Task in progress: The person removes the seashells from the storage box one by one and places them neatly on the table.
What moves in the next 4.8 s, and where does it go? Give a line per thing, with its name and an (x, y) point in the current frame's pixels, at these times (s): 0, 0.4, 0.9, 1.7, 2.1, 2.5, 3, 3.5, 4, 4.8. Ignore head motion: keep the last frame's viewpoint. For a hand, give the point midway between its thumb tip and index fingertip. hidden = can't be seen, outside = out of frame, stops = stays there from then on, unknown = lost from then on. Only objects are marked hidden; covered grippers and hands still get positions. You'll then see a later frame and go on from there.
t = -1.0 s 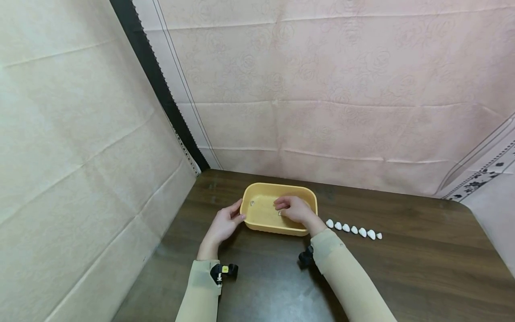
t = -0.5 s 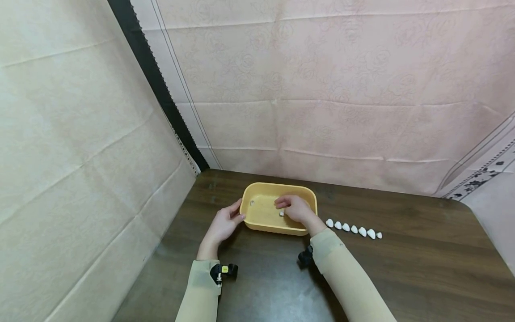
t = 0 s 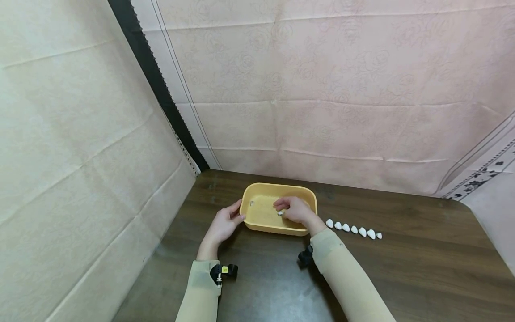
right hand: (277, 211) (275, 211) (274, 213) (272, 215) (272, 215) (272, 215) (272, 216) (272, 215) (272, 208) (316, 201)

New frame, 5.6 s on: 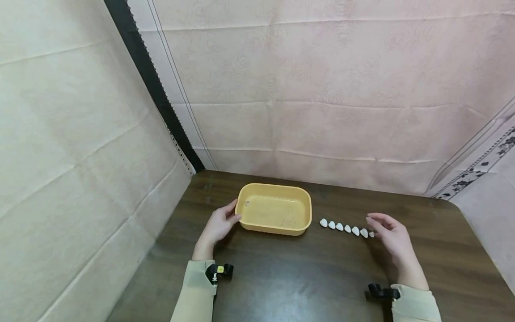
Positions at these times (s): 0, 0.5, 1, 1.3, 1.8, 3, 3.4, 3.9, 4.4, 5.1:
right hand: (365, 216) (373, 225) (378, 231) (378, 232) stops

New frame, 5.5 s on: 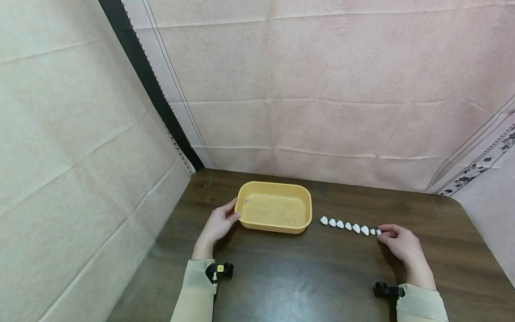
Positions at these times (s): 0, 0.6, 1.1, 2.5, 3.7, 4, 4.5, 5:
right hand: (377, 232) (378, 231) (376, 222) (265, 212) (245, 203) stops

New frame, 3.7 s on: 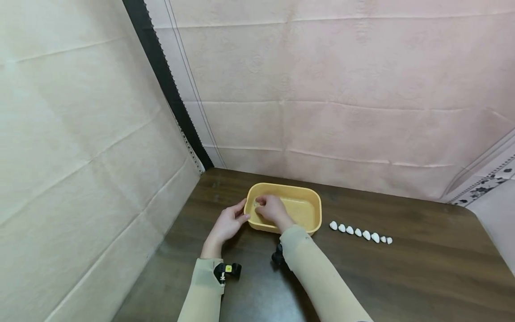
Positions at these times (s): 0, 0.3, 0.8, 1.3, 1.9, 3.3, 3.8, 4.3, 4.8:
right hand: (254, 204) (253, 206) (254, 208) (254, 209) (254, 209) (254, 209) (255, 207) (256, 204) (286, 195)

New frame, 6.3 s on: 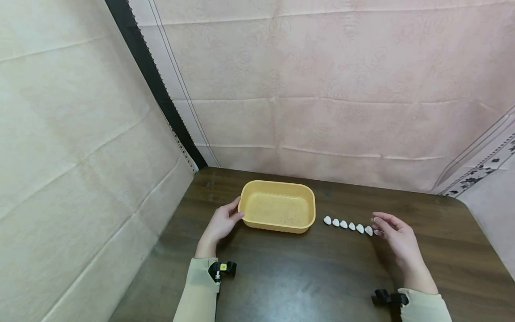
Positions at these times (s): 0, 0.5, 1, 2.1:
tiny off-white seashell: (373, 220) (389, 226) (391, 232) (388, 235)
right hand: (371, 215) (385, 223) (392, 231) (390, 233)

